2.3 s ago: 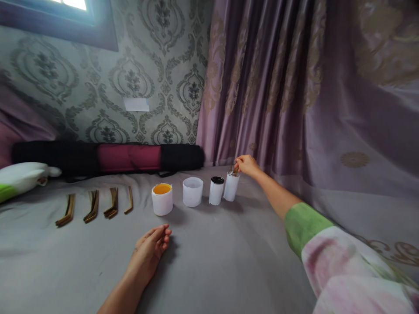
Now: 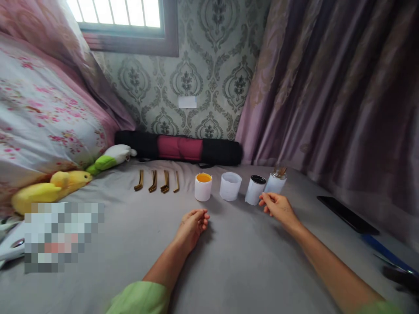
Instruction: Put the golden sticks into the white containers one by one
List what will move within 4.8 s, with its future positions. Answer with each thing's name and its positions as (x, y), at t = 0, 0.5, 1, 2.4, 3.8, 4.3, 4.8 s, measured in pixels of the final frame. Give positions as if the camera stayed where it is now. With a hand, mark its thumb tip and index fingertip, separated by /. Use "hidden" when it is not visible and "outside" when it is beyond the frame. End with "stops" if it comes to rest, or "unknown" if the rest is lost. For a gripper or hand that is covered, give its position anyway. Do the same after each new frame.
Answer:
left hand: (205, 211)/(207, 211) (205, 211)/(206, 211) (204, 210)/(205, 209) (178, 191)/(180, 190) stops
right hand: (262, 194)/(259, 199) (237, 205)/(236, 213) (238, 208)/(236, 215) stops

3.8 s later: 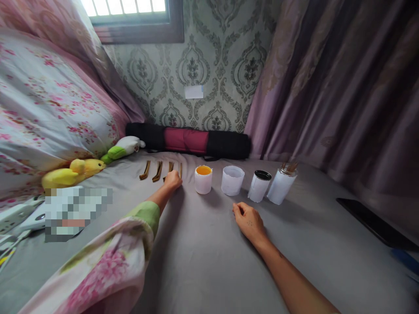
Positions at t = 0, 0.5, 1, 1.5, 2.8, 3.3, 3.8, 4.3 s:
golden stick: hidden hidden hidden hidden (183, 174) (185, 177) (188, 181) (190, 184)
left hand: (179, 181)/(179, 180) (178, 181)/(179, 180) (178, 181)/(179, 180) (178, 181)/(179, 180) (184, 179)/(185, 179) (189, 185)/(188, 182) (194, 191)/(195, 189) (196, 194)/(196, 191)

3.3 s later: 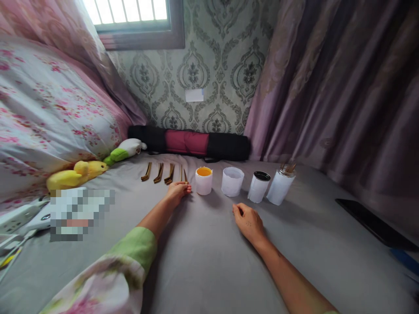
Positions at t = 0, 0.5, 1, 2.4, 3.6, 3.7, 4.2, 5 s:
golden stick: (186, 178) (189, 182) (190, 185) (213, 175) (239, 201) (239, 203) (239, 205) (242, 206)
left hand: (190, 186)/(189, 183) (194, 192)/(195, 190) (197, 194)/(197, 192) (206, 204)/(211, 199) (213, 217)/(220, 210) (213, 217)/(220, 211) (214, 217)/(221, 213) (214, 209)/(218, 210)
right hand: (235, 206)/(234, 214) (235, 206)/(234, 213) (236, 207)/(234, 213) (237, 208)/(234, 214) (232, 208)/(229, 204) (233, 207)/(230, 205) (234, 206)/(230, 207) (236, 205)/(234, 205)

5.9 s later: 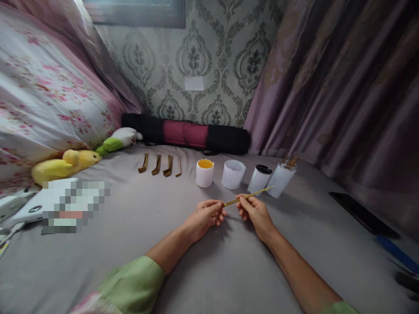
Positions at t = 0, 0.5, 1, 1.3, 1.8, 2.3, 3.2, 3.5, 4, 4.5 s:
golden stick: (247, 197) (245, 197) (240, 199) (238, 198) (237, 198) (236, 199) (250, 201) (281, 198) (327, 171) (334, 148)
left hand: (224, 204)/(225, 204) (222, 206)/(223, 205) (218, 204)/(219, 204) (217, 203)/(217, 203) (217, 203)/(216, 202) (216, 203)/(216, 203) (214, 203)/(214, 203) stops
right hand: (241, 197)/(237, 198) (240, 197)/(236, 198) (245, 195)/(241, 196) (251, 193)/(249, 194) (262, 189)/(258, 192) (262, 191)/(260, 192) (275, 192)/(274, 195) (313, 188)/(311, 190) (382, 153)/(373, 159) (384, 126)/(369, 131)

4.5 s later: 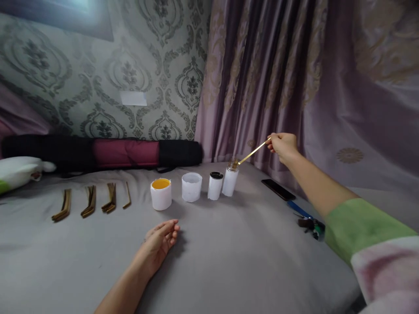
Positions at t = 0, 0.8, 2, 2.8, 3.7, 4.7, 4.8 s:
golden stick: (254, 151) (242, 159) (235, 165) hidden hidden hidden hidden
left hand: (176, 224)/(177, 221) (176, 223)/(178, 221) (175, 221)/(176, 219) (175, 222)/(177, 218) (171, 213)/(175, 214) (141, 202)/(140, 204) (138, 199)/(136, 202)
right hand: (271, 135)/(267, 138) (250, 143)/(247, 149) (237, 160)/(237, 165) (242, 157)/(241, 161) (200, 197)/(199, 205) (189, 204)/(187, 213) (189, 205)/(187, 213)

